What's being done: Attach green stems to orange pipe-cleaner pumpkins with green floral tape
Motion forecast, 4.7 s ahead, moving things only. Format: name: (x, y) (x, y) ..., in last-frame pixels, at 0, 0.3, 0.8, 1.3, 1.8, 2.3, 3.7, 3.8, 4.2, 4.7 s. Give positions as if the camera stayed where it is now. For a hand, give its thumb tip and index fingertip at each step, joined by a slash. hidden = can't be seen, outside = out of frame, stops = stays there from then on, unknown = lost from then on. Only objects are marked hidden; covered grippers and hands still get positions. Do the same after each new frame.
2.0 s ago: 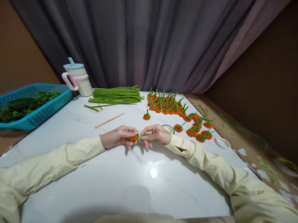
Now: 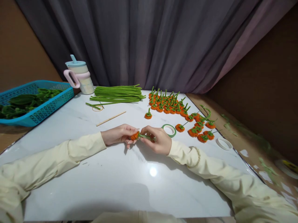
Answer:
orange pipe-cleaner pumpkin with green stem: (136, 136) (136, 136) (136, 136) (136, 135) (136, 136) (136, 136) (139, 141) (140, 137) (137, 137) (135, 137)
left hand: (140, 132)/(138, 140) (139, 132)/(138, 140) (140, 132)/(139, 140) (139, 133)/(138, 138) (140, 133)/(137, 139) (140, 132)/(138, 138) (137, 145)/(140, 147) (135, 143)/(139, 144) (135, 139)/(141, 139) (137, 137)/(137, 136)
right hand: (143, 139)/(142, 137) (142, 136)/(141, 136) (142, 136)/(141, 137) (141, 132)/(143, 135) (142, 137)/(141, 137) (140, 134)/(143, 137) (137, 132)/(146, 138) (138, 135)/(147, 137) (140, 136)/(141, 137) (142, 138)/(142, 136)

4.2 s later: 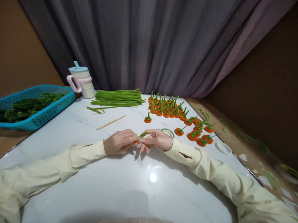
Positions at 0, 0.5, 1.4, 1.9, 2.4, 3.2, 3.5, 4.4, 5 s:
left hand: (135, 143)/(141, 143) (137, 141)/(137, 140) (136, 143)/(141, 142) (140, 144)/(139, 143) (140, 139)/(140, 142) (138, 138)/(139, 139) (140, 136)/(139, 140) (138, 133)/(138, 138) (139, 133)/(138, 137)
right hand: (140, 140)/(141, 141) (142, 142)/(142, 140) (143, 145)/(141, 143) (146, 145)/(141, 144) (146, 143)/(142, 145) (147, 144)/(138, 142) (147, 143)/(140, 142) (142, 136)/(141, 138) (141, 135)/(141, 136)

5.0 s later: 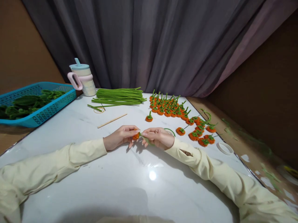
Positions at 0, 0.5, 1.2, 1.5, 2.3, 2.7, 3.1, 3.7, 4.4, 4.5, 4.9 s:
left hand: (141, 132)/(140, 136) (141, 131)/(138, 137) (140, 132)/(139, 138) (141, 131)/(138, 139) (141, 133)/(140, 140) (140, 132)/(138, 138) (140, 132)/(140, 138) (141, 132)/(139, 139) (143, 137)/(140, 140) stops
right hand: (143, 134)/(143, 135) (144, 136)/(143, 133) (143, 137)/(141, 137) (141, 135)/(143, 137) (143, 132)/(143, 133) (144, 143)/(143, 149) (144, 139)/(145, 142) (145, 137)/(147, 142) (142, 138)/(143, 138) (142, 138)/(142, 139) (144, 139)/(143, 142)

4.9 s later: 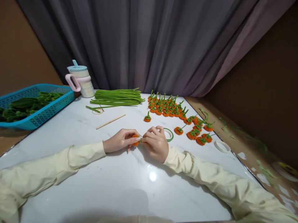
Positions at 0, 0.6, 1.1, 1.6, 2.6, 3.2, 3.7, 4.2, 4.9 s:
orange pipe-cleaner pumpkin with green stem: (137, 140) (135, 141) (135, 148) (138, 134) (136, 139) stops
left hand: (141, 139)/(139, 142) (139, 138)/(137, 143) (135, 153)/(137, 155) (133, 140)/(134, 144) (136, 142)/(139, 142) (138, 135)/(137, 139) (136, 138)/(136, 139) (136, 131)/(135, 137) (136, 136)/(136, 137)
right hand: (143, 139)/(141, 142) (145, 133)/(142, 132) (136, 122)/(141, 142) (140, 138)/(146, 133) (140, 140)/(141, 138) (145, 137)/(142, 137) (145, 139)/(143, 137) (141, 136)/(140, 136) (148, 138)/(138, 135)

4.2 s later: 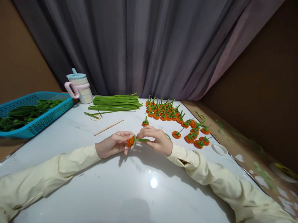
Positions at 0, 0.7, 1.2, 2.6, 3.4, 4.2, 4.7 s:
orange pipe-cleaner pumpkin with green stem: (131, 142) (131, 143) (131, 141) (130, 149) (129, 155) (132, 149) (127, 148)
left hand: (133, 137)/(132, 142) (133, 141)/(133, 143) (136, 135)/(136, 145) (134, 149)/(133, 153) (132, 150)/(133, 154) (132, 151)/(132, 145) (130, 153)/(130, 156)
right hand: (138, 141)/(137, 142) (145, 143)/(135, 141) (138, 141)/(138, 144) (135, 149)/(136, 151) (135, 152)/(134, 152) (134, 145)/(134, 148) (133, 153)/(133, 153)

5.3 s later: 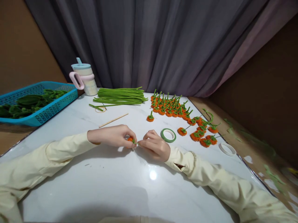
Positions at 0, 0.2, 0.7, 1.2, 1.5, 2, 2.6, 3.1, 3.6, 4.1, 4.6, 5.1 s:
orange pipe-cleaner pumpkin with green stem: (132, 141) (136, 142) (138, 144) (128, 152) hidden hidden hidden hidden hidden hidden hidden hidden
left hand: (135, 146)/(135, 150) (138, 146)/(136, 143) (134, 141)/(134, 147) (129, 146)/(127, 152) (135, 144)/(130, 147) (128, 144)/(129, 151) (130, 142)/(132, 148) (136, 140)/(131, 143) (133, 140)/(134, 144) (131, 138)/(133, 143) (136, 142)/(132, 143) (132, 139)/(133, 143)
right hand: (143, 145)/(138, 145) (140, 143)/(139, 144) (139, 145)/(137, 145) (140, 149)/(136, 148) (139, 146)/(136, 146) (138, 149)/(134, 147) (139, 146)/(136, 145) (140, 143)/(138, 144) (141, 144)/(136, 144) (141, 142)/(138, 143) stops

